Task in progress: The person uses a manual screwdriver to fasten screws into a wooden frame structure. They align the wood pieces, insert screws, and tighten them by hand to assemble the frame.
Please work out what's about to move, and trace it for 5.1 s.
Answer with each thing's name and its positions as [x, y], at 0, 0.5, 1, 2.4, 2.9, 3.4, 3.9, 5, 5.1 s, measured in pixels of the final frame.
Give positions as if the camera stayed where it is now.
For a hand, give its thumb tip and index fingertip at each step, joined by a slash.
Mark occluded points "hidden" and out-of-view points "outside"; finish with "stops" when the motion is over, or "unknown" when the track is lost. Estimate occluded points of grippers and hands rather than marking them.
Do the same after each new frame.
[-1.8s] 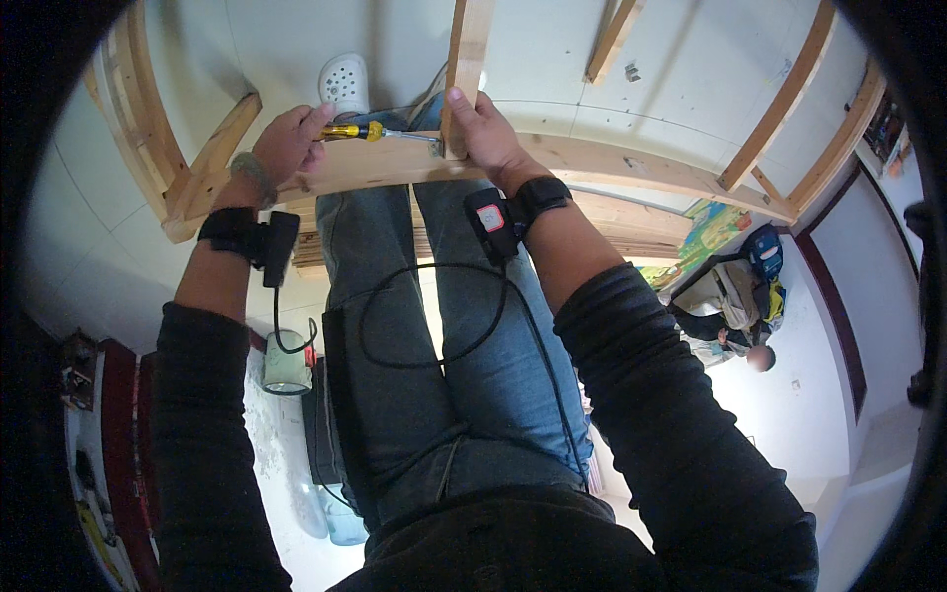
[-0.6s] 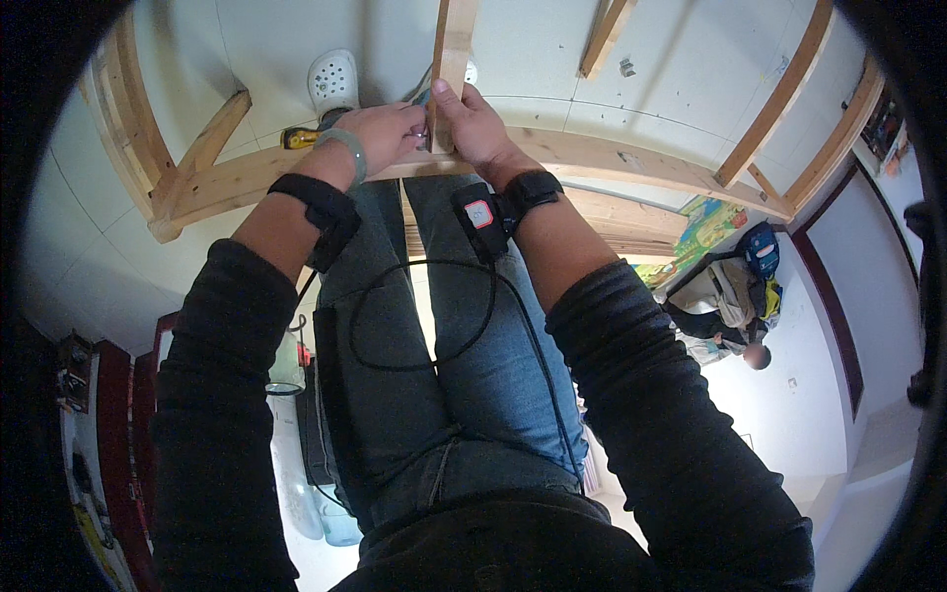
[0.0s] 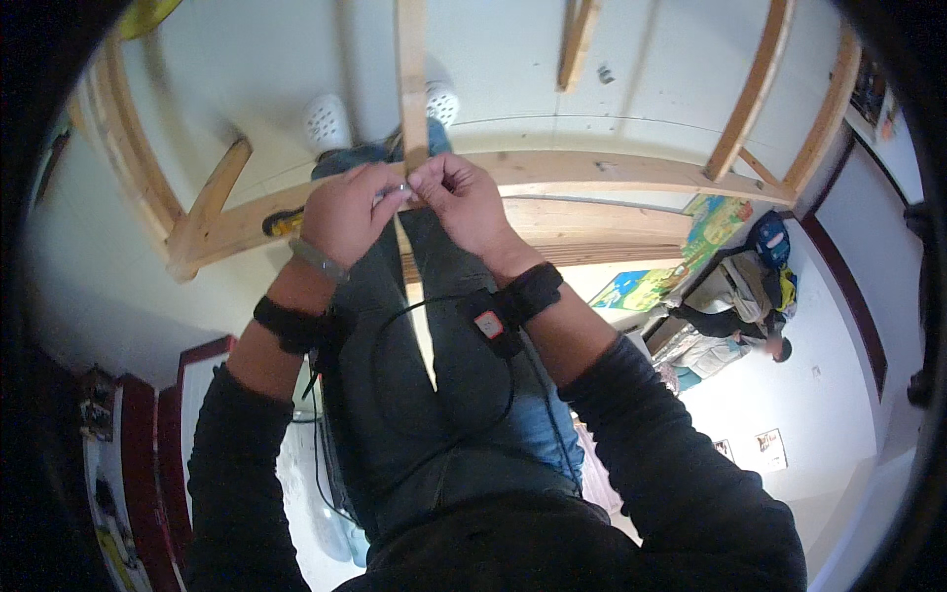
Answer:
yellow and black screwdriver: [293, 221] hidden hidden [361, 179] [375, 100] [403, 121] [397, 118] [396, 125] [393, 126]
left hand: [400, 193]/[392, 183] [470, 190]/[463, 195] [419, 161]/[414, 173] [363, 188]/[372, 175] [317, 102]/[364, 121] [406, 161]/[406, 150] [410, 163]/[404, 151] [403, 120]/[406, 108] [403, 117]/[404, 105]
right hand: [414, 177]/[414, 182] [512, 173]/[512, 175] [636, 153]/[637, 154] [375, 180]/[341, 146] [370, 119]/[373, 62] [391, 136]/[393, 75] [384, 136]/[394, 73] [381, 102]/[401, 88] [381, 99]/[411, 85]

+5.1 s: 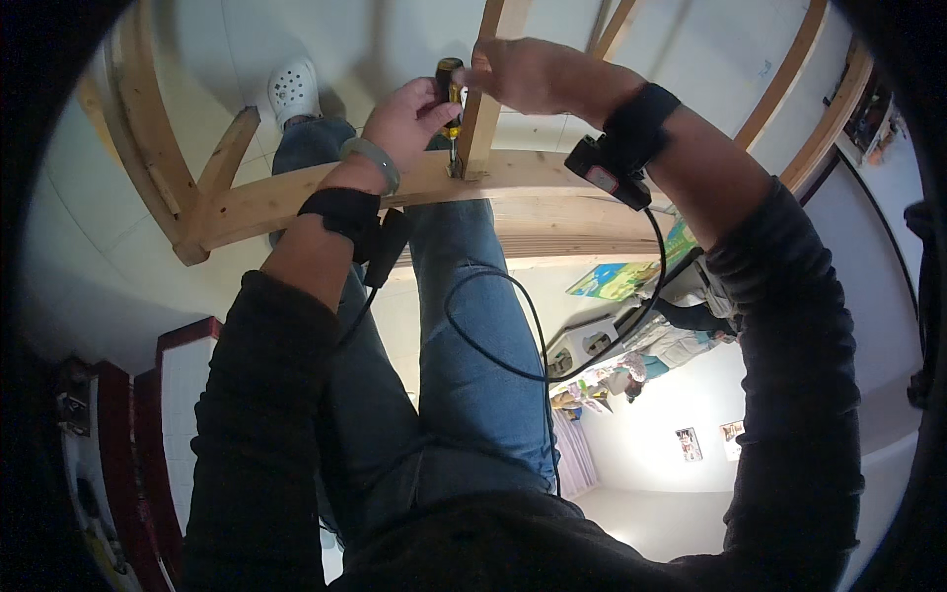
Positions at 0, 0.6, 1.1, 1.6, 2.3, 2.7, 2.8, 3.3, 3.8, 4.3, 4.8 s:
yellow and black screwdriver: [453, 115] [451, 127] [459, 132] [457, 120] [454, 137] [457, 136] [457, 135] [484, 133] [517, 133] [646, 194] [542, 95]
left hand: [464, 108]/[461, 95] [466, 127]/[458, 110] [470, 122]/[463, 103] [458, 119]/[443, 101] [464, 130]/[453, 108] [472, 131]/[453, 107] [471, 130]/[456, 107] [458, 157]/[456, 134] [458, 166]/[451, 153] [547, 203]/[564, 166] [402, 97]/[401, 80]
right hand: [453, 88]/[478, 77] [457, 94]/[461, 81] [470, 93]/[466, 83] [440, 98]/[455, 91] [440, 106]/[461, 86] [434, 106]/[451, 88] [435, 111]/[450, 89] [484, 95]/[485, 83] [550, 106]/[551, 102] [674, 194]/[677, 198] [584, 108]/[592, 74]

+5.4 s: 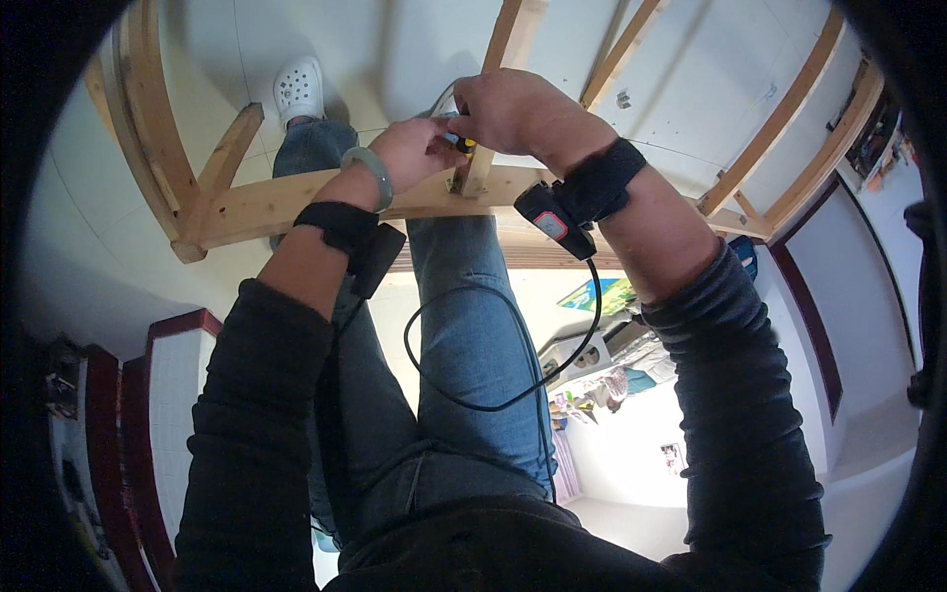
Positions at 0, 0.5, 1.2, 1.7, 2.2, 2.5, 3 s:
yellow and black screwdriver: [466, 144] [471, 141] [458, 139] [457, 150] [452, 164] [449, 162] [458, 140]
right hand: [452, 124]/[473, 109] [457, 120]/[481, 107] [456, 110]/[467, 106] [459, 126]/[446, 109] [442, 141]/[450, 108] [430, 151]/[430, 115] [439, 156]/[442, 111]

